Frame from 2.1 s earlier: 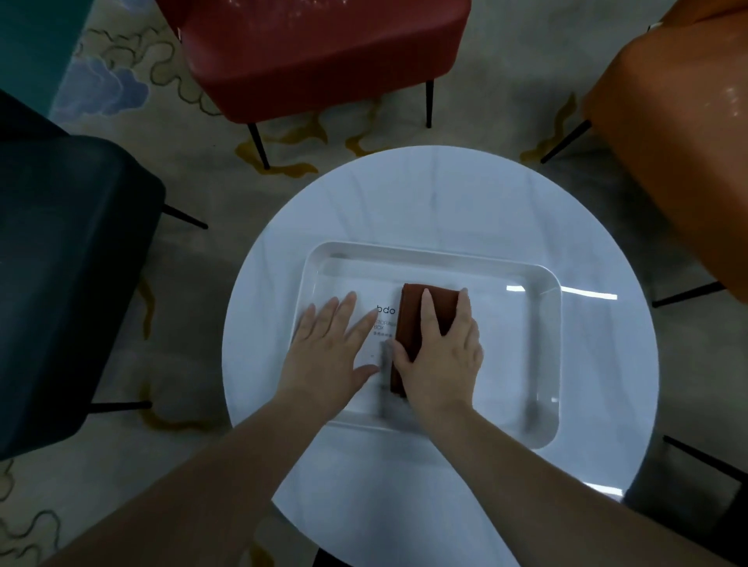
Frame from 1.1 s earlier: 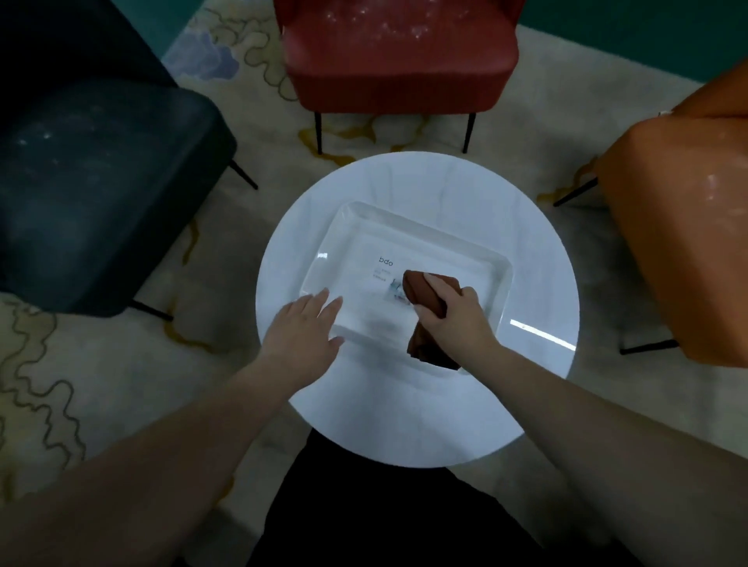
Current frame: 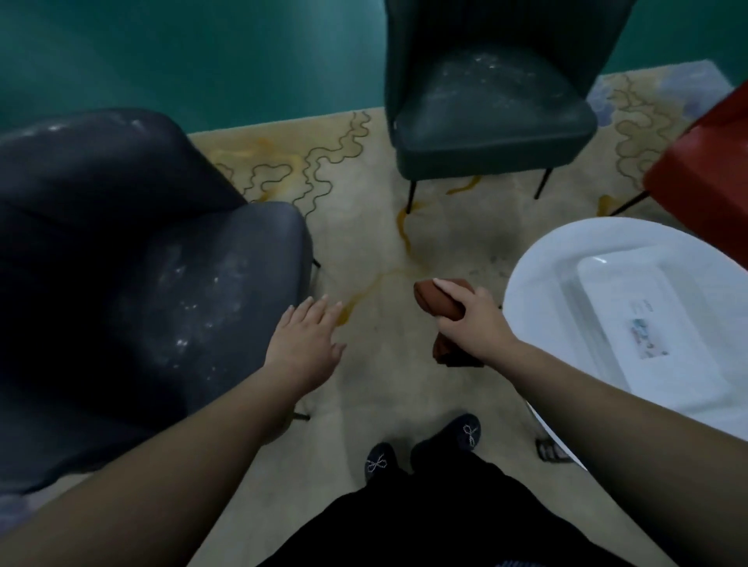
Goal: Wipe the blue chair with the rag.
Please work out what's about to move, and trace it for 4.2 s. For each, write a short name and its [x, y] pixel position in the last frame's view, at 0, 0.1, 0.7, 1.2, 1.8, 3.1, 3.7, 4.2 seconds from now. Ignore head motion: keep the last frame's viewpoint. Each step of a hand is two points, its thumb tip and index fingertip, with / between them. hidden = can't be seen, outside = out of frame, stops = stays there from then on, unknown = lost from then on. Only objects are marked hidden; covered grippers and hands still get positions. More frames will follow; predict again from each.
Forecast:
brown rag: [444, 310] [415, 304] [287, 247] [206, 264] [122, 296] [184, 337] [198, 354] [209, 360]
left hand: [345, 337]/[339, 295] [316, 339]/[305, 299] [215, 325]/[185, 300] [165, 300]/[128, 290] [116, 307]/[117, 321] [201, 395]/[194, 394] [219, 404]/[195, 408] [226, 406]/[198, 412]
right hand: [437, 315]/[436, 274] [408, 310]/[402, 270] [282, 256]/[259, 228] [208, 280]/[167, 256] [122, 309]/[93, 300] [190, 342]/[183, 345] [206, 352]/[187, 357] [218, 357]/[199, 365]

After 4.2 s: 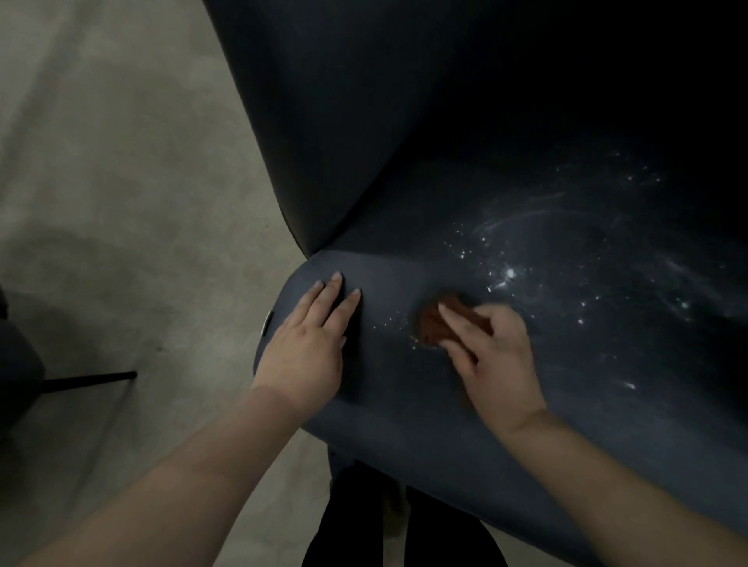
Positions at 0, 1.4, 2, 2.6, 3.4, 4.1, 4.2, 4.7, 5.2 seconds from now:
brown rag: [448, 323] [386, 327] [473, 336] [521, 284] [522, 249] [530, 219] [491, 239] [459, 264] [474, 288]
left hand: [344, 330]/[355, 279] [340, 354]/[340, 299] [378, 348]/[379, 296] [406, 311]/[399, 265] [419, 292]/[412, 247] [415, 294]/[410, 248] [414, 293]/[409, 247] [404, 297]/[398, 251] [389, 303]/[382, 258]
right hand: [448, 341]/[446, 304] [376, 351]/[373, 312] [464, 355]/[463, 316] [501, 299]/[505, 264] [511, 259]/[524, 222] [515, 220]/[534, 188] [478, 249]/[486, 212] [450, 281]/[447, 243] [466, 309]/[456, 269]

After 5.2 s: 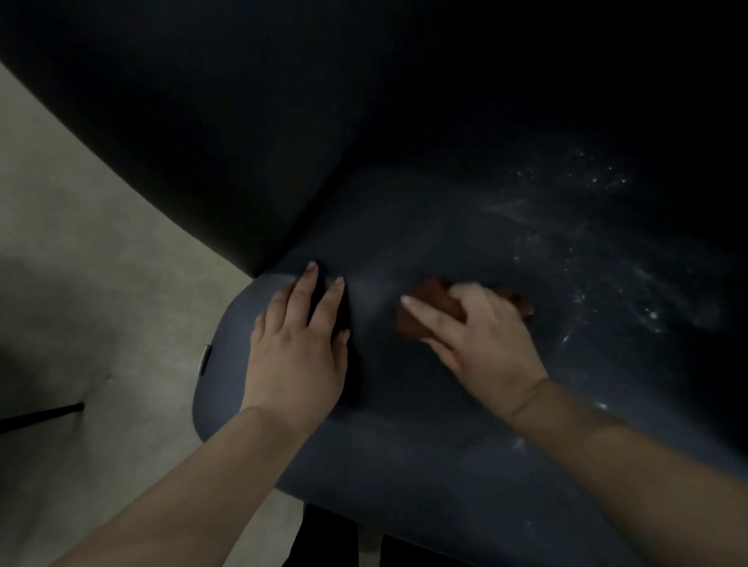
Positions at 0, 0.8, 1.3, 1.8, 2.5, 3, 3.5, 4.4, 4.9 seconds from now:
brown rag: [432, 309] [430, 299] [386, 220] [340, 222] [314, 386] [305, 416] [395, 388] [466, 469] [548, 456]
left hand: [341, 331]/[330, 280] [306, 344]/[295, 297] [291, 351]/[280, 302] [278, 360]/[263, 312] [262, 384]/[247, 332] [249, 398]/[242, 341] [302, 379]/[299, 324] [402, 393]/[413, 340] [437, 385]/[452, 333]
right hand: [426, 332]/[413, 290] [416, 314]/[418, 270] [378, 231]/[391, 182] [330, 223]/[341, 187] [317, 425]/[296, 372] [318, 460]/[288, 405] [401, 420]/[394, 366] [454, 495]/[465, 446] [543, 471]/[554, 428]

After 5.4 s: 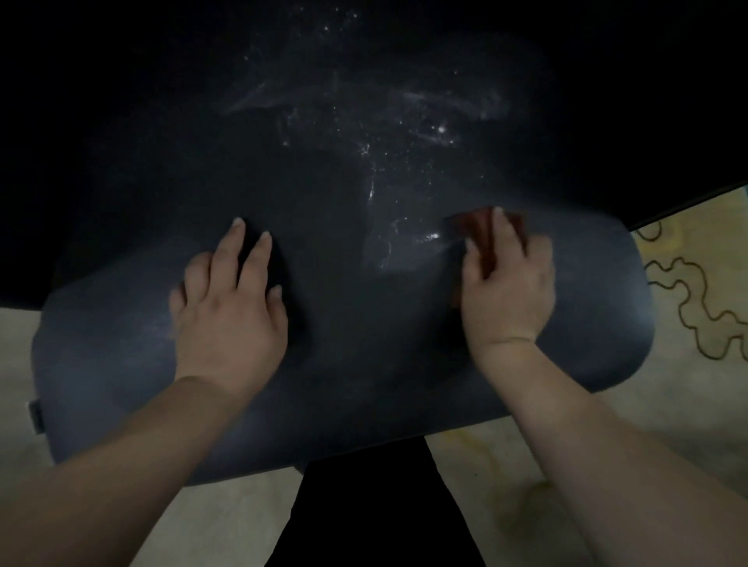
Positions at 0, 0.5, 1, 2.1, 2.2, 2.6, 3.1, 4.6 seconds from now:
brown rag: [483, 238] [500, 260] [531, 250] [499, 213] [474, 224] [457, 206] [456, 214] [318, 207]
left hand: [274, 292]/[259, 239] [307, 263]/[297, 210] [307, 263]/[298, 209] [319, 253]/[302, 202] [316, 252]/[300, 202] [308, 260]/[298, 206] [267, 285]/[255, 229] [239, 251]/[210, 199]
right hand: [475, 240]/[503, 206] [491, 264]/[511, 229] [527, 249]/[544, 218] [491, 220]/[505, 186] [471, 234]/[475, 194] [450, 204]/[460, 172] [444, 224]/[456, 182] [326, 229]/[307, 181]

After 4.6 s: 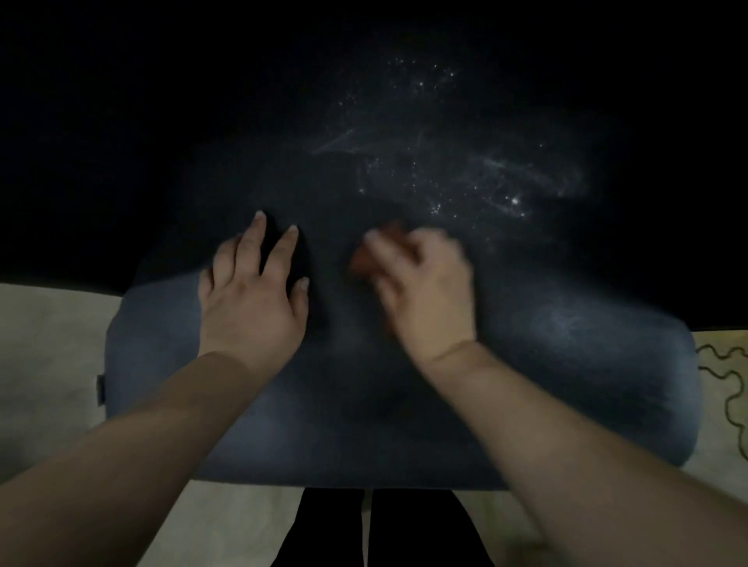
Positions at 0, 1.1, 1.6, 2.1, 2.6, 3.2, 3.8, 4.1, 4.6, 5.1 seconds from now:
brown rag: [381, 255] [535, 245] [584, 215] [599, 160] [542, 142] [449, 165] [456, 180] [385, 178] [384, 196] [435, 132]
left hand: [301, 282]/[285, 229] [406, 265]/[394, 209] [403, 277]/[396, 220] [397, 265]/[384, 208] [356, 252]/[338, 196] [346, 252]/[326, 195] [306, 253]/[281, 201] [306, 257]/[280, 203] [294, 272]/[272, 217] [294, 217]/[262, 167]
right hand: [384, 275]/[377, 230] [520, 261]/[529, 215] [569, 219]/[589, 183] [589, 156]/[613, 131] [528, 143]/[553, 111] [440, 178]/[446, 132] [446, 192]/[447, 151] [380, 190]/[385, 146] [380, 206]/[387, 161] [432, 138]/[444, 97]

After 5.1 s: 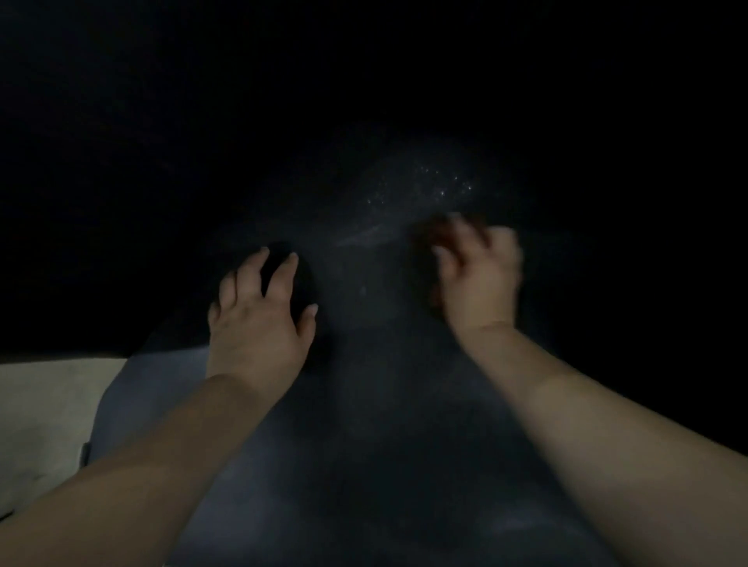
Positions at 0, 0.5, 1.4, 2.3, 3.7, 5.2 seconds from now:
brown rag: [449, 241] [435, 224] [374, 255] [352, 323] [617, 386] [490, 189]
left hand: [312, 307]/[288, 256] [325, 292]/[300, 244] [303, 315]/[277, 261] [277, 335]/[264, 277] [407, 313]/[409, 260] [360, 278]/[352, 234]
right hand: [447, 246]/[460, 212] [433, 230]/[436, 192] [369, 265]/[361, 228] [357, 348]/[338, 302] [615, 376]/[643, 375] [484, 184]/[500, 162]

